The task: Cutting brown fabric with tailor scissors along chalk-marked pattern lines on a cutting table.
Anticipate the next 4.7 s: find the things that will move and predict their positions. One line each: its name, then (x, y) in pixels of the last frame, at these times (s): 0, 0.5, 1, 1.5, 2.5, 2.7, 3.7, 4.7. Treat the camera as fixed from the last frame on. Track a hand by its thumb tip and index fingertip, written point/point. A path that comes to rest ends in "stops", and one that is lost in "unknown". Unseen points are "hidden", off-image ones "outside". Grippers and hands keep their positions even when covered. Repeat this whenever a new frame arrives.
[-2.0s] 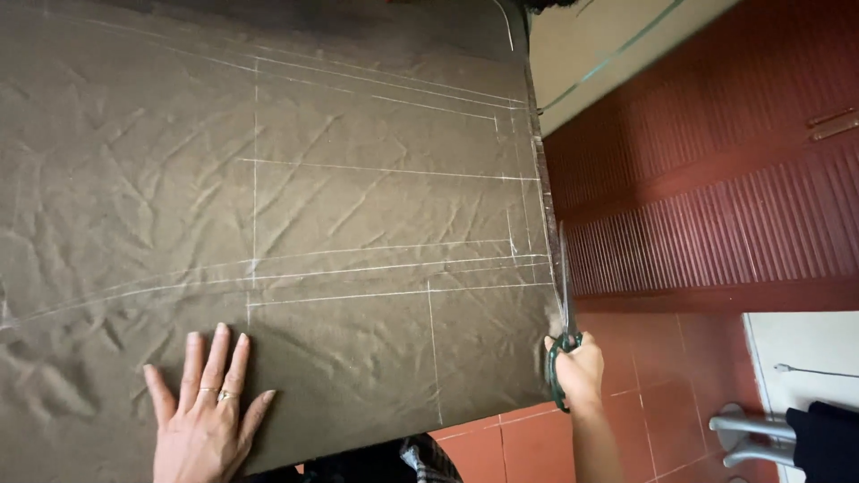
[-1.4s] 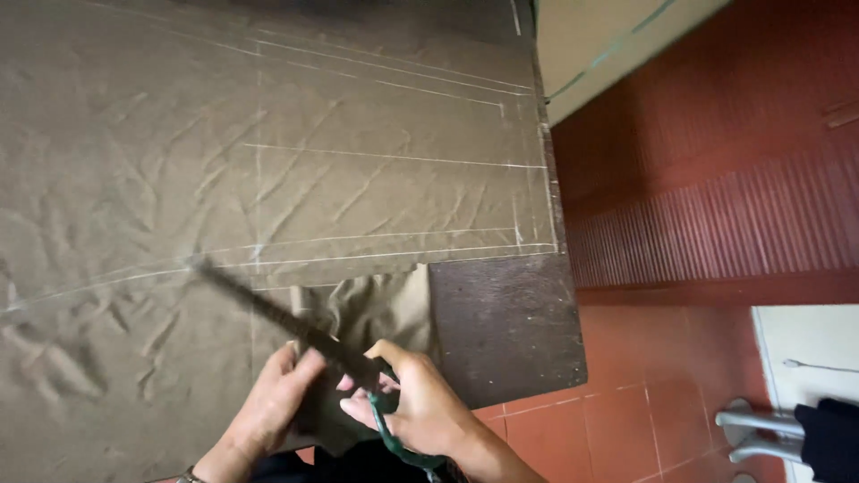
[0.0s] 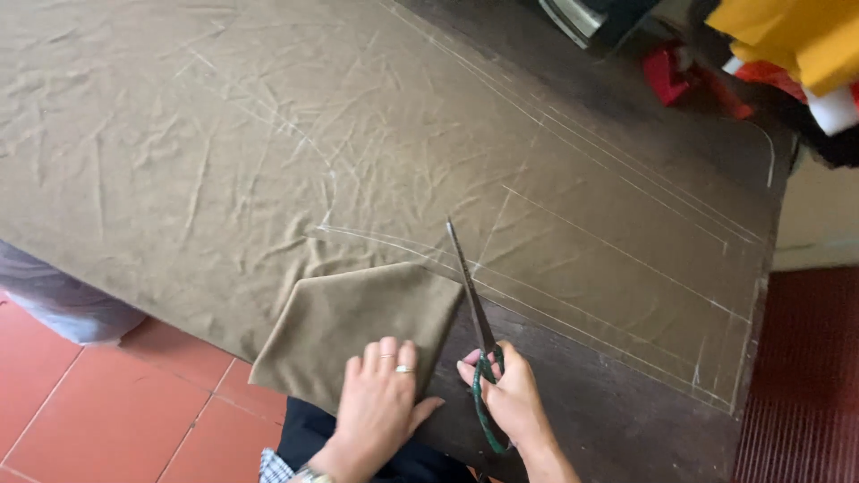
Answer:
green-handled tailor scissors: (485, 342) (475, 339) (430, 343) (364, 358) (278, 314) (251, 294) (241, 274) (234, 245)
brown chalk-marked fabric: (336, 188) (298, 172) (288, 149) (299, 149) (324, 125) stops
left hand: (441, 404)/(407, 351) (258, 336)/(275, 310) (148, 251)/(145, 229) (148, 227)/(163, 185) (236, 208)/(263, 189) (256, 206)/(285, 193) (250, 207)/(286, 196) (250, 210)/(289, 197)
right hand: (460, 366)/(469, 363) (447, 359)/(463, 360) (409, 367)/(426, 366) (349, 364)/(348, 386) (265, 325)/(245, 354) (234, 288)/(253, 293) (200, 275)/(252, 283) (146, 245)/(234, 263)

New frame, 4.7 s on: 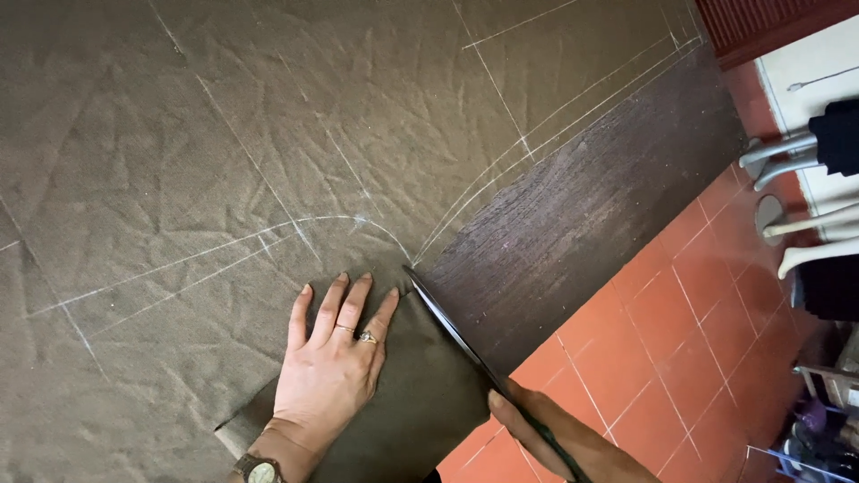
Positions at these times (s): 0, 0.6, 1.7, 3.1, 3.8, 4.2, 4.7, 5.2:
green-handled tailor scissors: (491, 378) (477, 374) (471, 370) (482, 350) (491, 334) (488, 313) (494, 297) (493, 282)
right hand: (511, 475)/(486, 384) (466, 382)/(477, 410) (458, 383)/(427, 357) (494, 383)/(469, 367) (545, 437)/(488, 341) (485, 324)/(469, 337) (494, 314)/(520, 317) (510, 306)/(518, 304)

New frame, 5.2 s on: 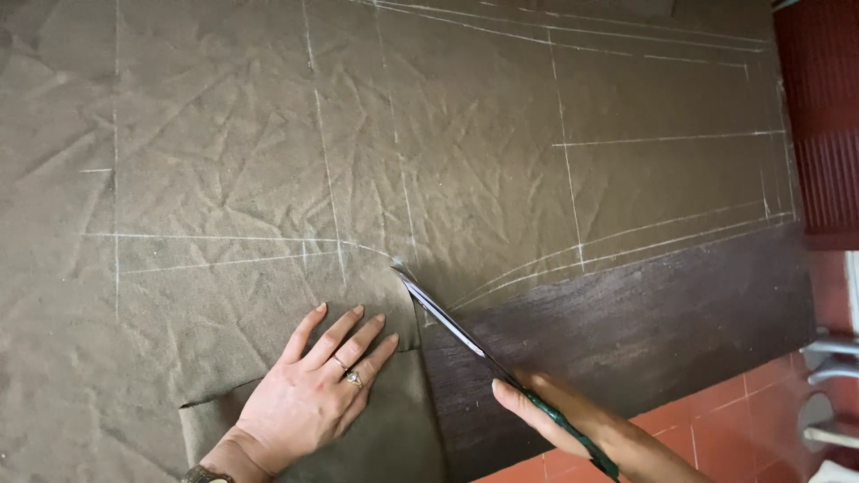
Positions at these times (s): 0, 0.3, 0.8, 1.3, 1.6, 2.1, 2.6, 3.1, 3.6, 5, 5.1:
green-handled tailor scissors: (499, 370) (498, 361) (501, 340) (505, 328) (503, 314) (496, 302) (488, 286) (480, 283) (481, 267) (420, 246) (422, 246)
right hand: (507, 404)/(516, 404) (495, 379)/(527, 398) (529, 415)/(513, 366) (502, 346)/(542, 352) (505, 332)/(529, 344) (499, 321)/(527, 330) (556, 355)/(497, 304) (543, 328)/(504, 288) (484, 285)/(519, 281) (425, 266)/(469, 244) (426, 268)/(468, 246)

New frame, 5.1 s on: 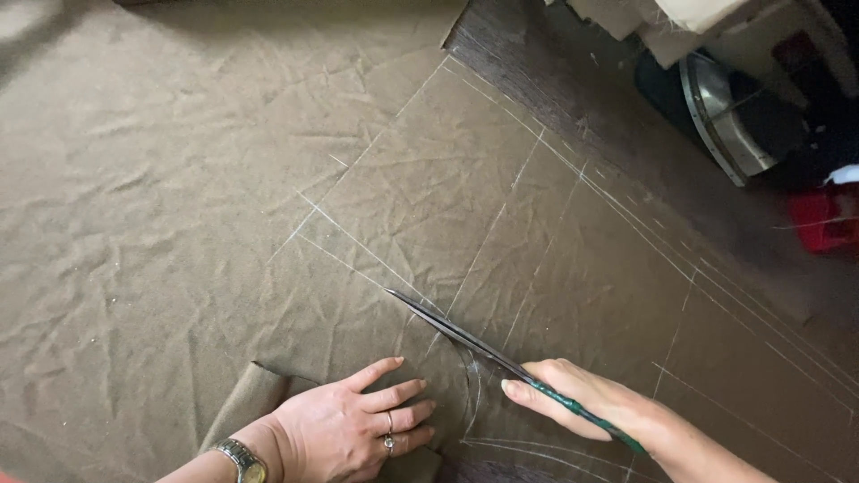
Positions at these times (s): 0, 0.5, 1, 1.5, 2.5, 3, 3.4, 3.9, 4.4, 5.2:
green-handled tailor scissors: (511, 366) (505, 358) (485, 345) (460, 330) (426, 311) (428, 318) (553, 427) (565, 460) (545, 435) (482, 442)
brown chalk-marked fabric: (342, 241) (342, 241) (342, 241) (342, 241) (342, 241) (342, 241) (342, 241) (357, 250) (325, 220) (309, 220)
left hand: (390, 464)/(432, 433) (295, 358)/(325, 319) (252, 331)/(280, 285) (247, 334)/(279, 286) (247, 338)/(274, 287) (245, 341)/(274, 291) (298, 384)/(307, 347) outside (174, 436)/(164, 354) (292, 439)/(297, 365)
right hand: (504, 388)/(551, 396) (506, 378)/(540, 393) (479, 364)/(521, 382) (458, 351)/(491, 370) (420, 329)/(456, 344) (419, 336)/(464, 342) (544, 440)/(581, 469) outside/(564, 458) (549, 476)/(532, 463) outside/(498, 437)

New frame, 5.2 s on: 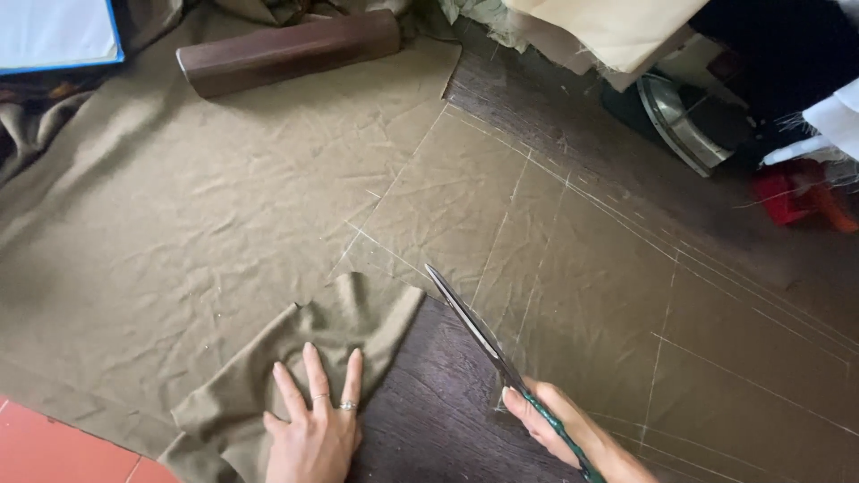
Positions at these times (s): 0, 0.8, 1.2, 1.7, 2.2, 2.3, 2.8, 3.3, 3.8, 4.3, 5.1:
green-handled tailor scissors: (509, 373) (370, 377) (303, 395) (270, 347) (282, 324) (285, 322) (293, 321) (301, 299) (304, 288) (317, 271) (322, 260)
brown chalk-marked fabric: (342, 248) (297, 195) (268, 177) (280, 169) (301, 156) (305, 157) (315, 158) (315, 157) (327, 170) (337, 180) (368, 204)
left hand: (356, 422)/(358, 355) (221, 327)/(263, 302) (184, 304)/(228, 285) (194, 274)/(219, 281) (197, 272)/(220, 267) (199, 274)/(221, 269) (205, 283)/(223, 271) (206, 296)/(223, 281) (214, 314)/(227, 294) (246, 313)/(246, 296) unknown
right hand: outside/(521, 379) (355, 390)/(353, 404) (295, 397)/(265, 431) (268, 350)/(229, 382) (274, 324)/(245, 354) (274, 322)/(247, 352) (278, 323)/(256, 350) (291, 297)/(262, 338) (295, 286)/(264, 328) (308, 268)/(279, 309) (312, 256)/(282, 299)

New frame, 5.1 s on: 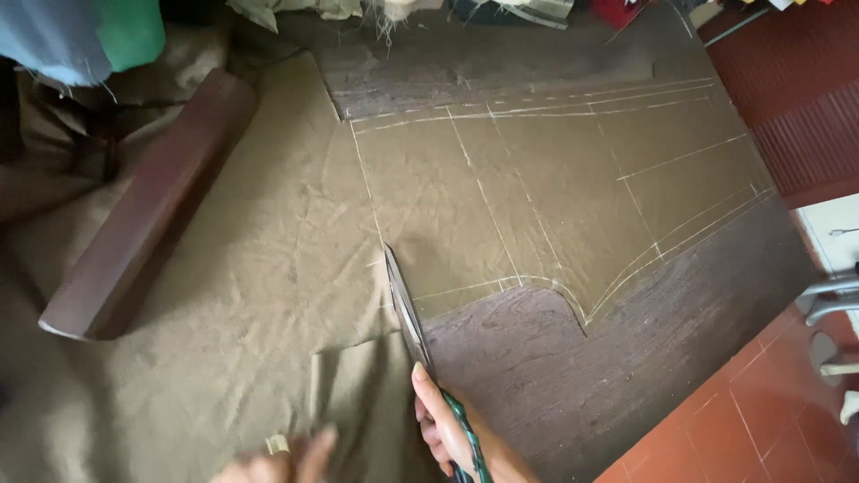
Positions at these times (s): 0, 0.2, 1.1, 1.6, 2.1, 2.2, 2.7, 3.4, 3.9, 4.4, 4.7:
green-handled tailor scissors: (421, 360) (422, 346) (414, 319) (415, 319) (399, 269) (399, 269) (398, 265) (389, 244) (386, 218) (384, 226) (385, 218)
right hand: (416, 365)/(426, 420) (411, 348)/(422, 401) (406, 329)/(413, 378) (414, 337)/(408, 364) (383, 269)/(401, 321) (381, 269)/(400, 321) (383, 267)/(398, 319) (375, 241)/(396, 288) (374, 221)/(393, 271) (367, 214)/(391, 265) (369, 211)/(394, 257)

